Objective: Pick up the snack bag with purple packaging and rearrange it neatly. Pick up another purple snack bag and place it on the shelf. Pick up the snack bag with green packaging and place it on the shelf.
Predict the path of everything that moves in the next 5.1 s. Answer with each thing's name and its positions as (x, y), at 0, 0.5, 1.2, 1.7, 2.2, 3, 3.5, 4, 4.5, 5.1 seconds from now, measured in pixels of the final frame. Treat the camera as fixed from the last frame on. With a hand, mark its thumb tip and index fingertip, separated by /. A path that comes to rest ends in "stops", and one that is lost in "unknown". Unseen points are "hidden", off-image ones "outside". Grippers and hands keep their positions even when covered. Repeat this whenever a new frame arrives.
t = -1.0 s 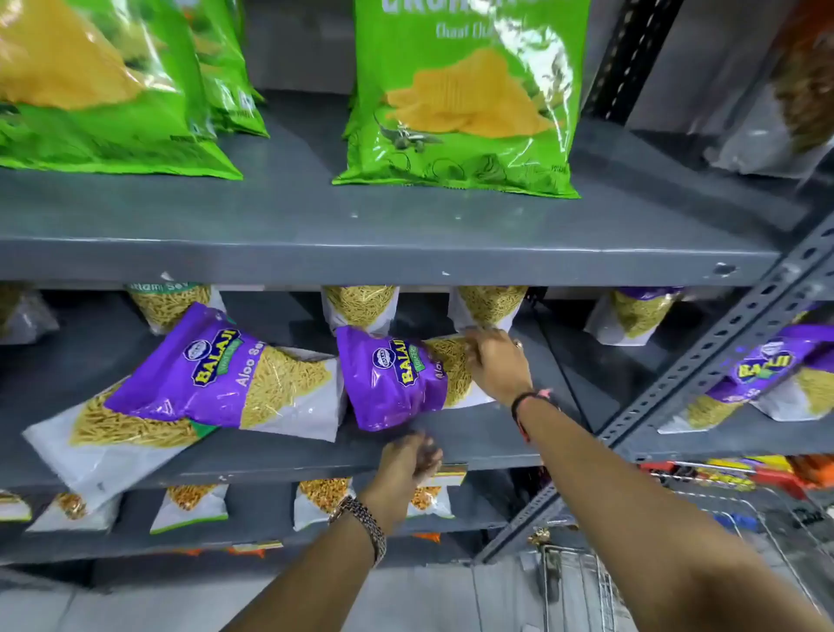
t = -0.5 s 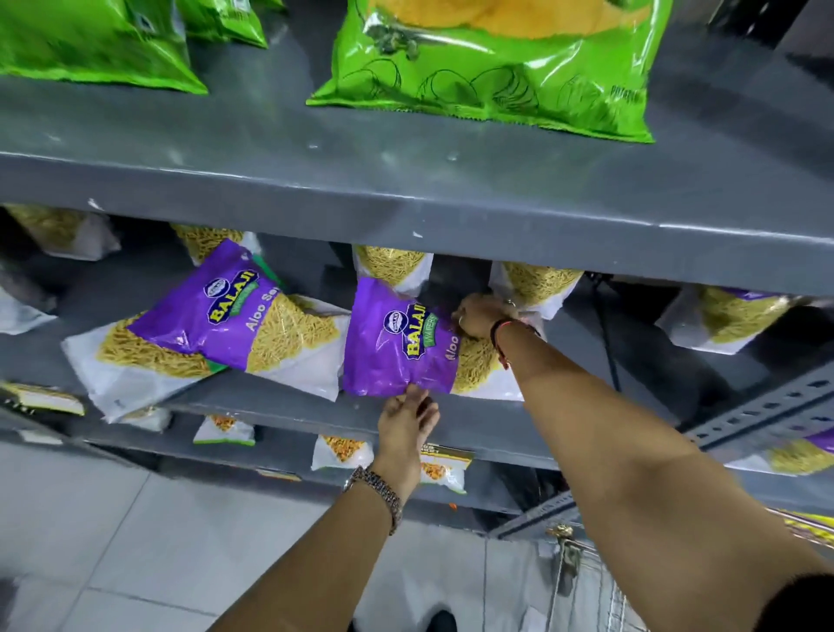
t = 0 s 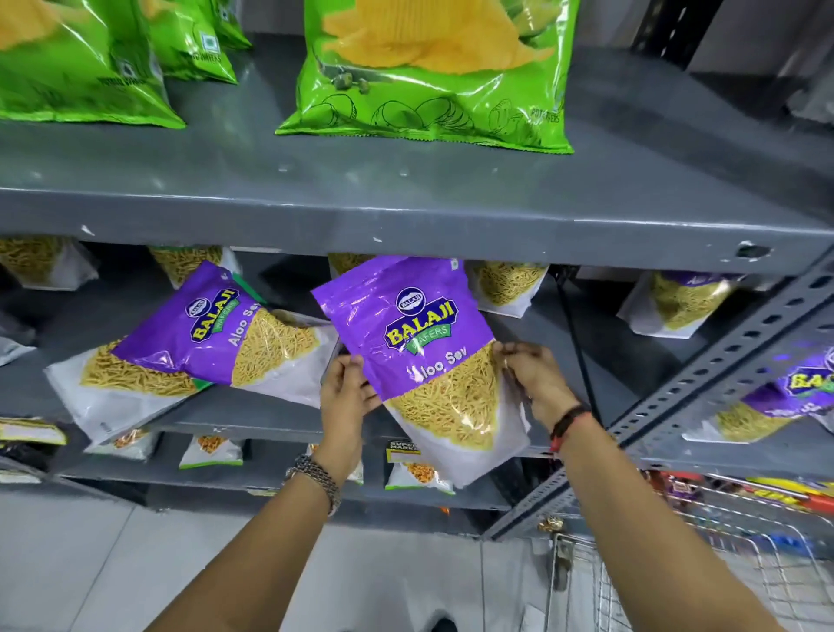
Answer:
purple Aloo Sev snack bag: (430, 362) (469, 435) (501, 373) (512, 325) stops
purple Aloo Sev snack bag: (232, 336) (232, 336) (232, 336) (232, 336) (225, 340) (253, 359) (309, 432) (347, 328) (354, 315) (354, 315)
green Ratlami Sev snack bag: (133, 378) (133, 378) (133, 378) (133, 378) (133, 378) (133, 378) (133, 378) (133, 378) (133, 378) (139, 357)
left hand: (358, 359)/(364, 363) (397, 381)/(402, 399) (430, 325)/(431, 339) (430, 293)/(435, 294) (223, 385)/(231, 389) (205, 387)/(200, 396) (247, 419)/(244, 437) (279, 308)/(272, 323) (270, 319)/(274, 314) (133, 335)/(129, 357)
right hand: (498, 359)/(494, 355) (533, 459)/(528, 458) (568, 407)/(561, 398) (552, 363)/(544, 353) (365, 339)/(350, 338) (320, 361)/(320, 372) (373, 477)/(364, 481) (415, 356)/(404, 352) (391, 382)/(389, 390) (190, 386)/(191, 387)

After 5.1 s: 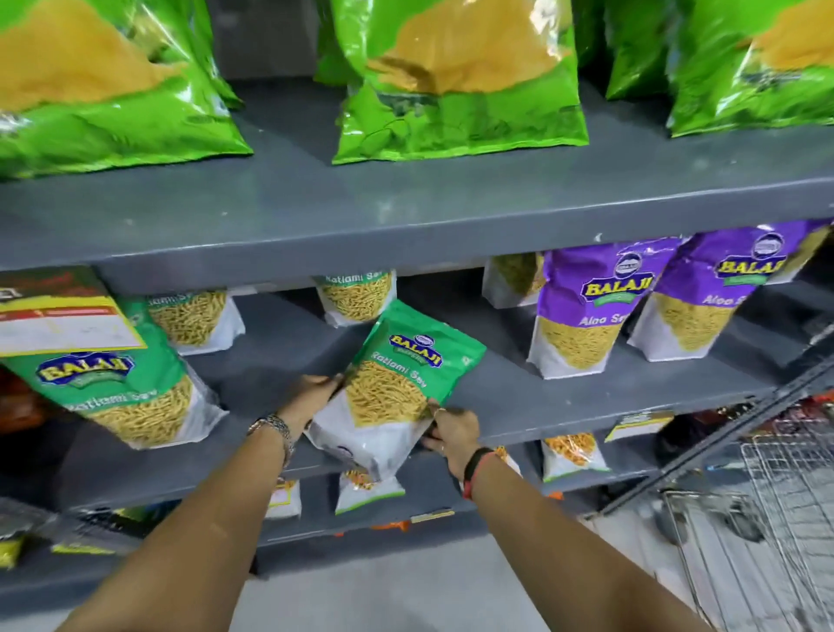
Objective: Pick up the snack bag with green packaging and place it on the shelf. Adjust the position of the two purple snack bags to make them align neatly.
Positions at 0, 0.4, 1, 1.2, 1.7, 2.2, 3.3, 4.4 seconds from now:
green Ratlami Sev snack bag: (394, 387) (453, 435) (498, 443) (448, 412) (379, 339) (369, 337) (357, 339) (357, 339)
left hand: (344, 373)/(346, 396) (395, 427)/(400, 447) (428, 455)/(439, 458) (388, 437)/(400, 444) (337, 358)/(340, 364) (339, 374)/(341, 371) (524, 378)/(511, 361) (606, 380)/(603, 371)
right hand: (425, 409)/(423, 410) (502, 466)/(501, 468) (559, 458)/(557, 460) (507, 422)/(504, 423) (444, 350)/(430, 334) (423, 369)/(410, 379) (625, 363)/(630, 343) (733, 372)/(725, 354)

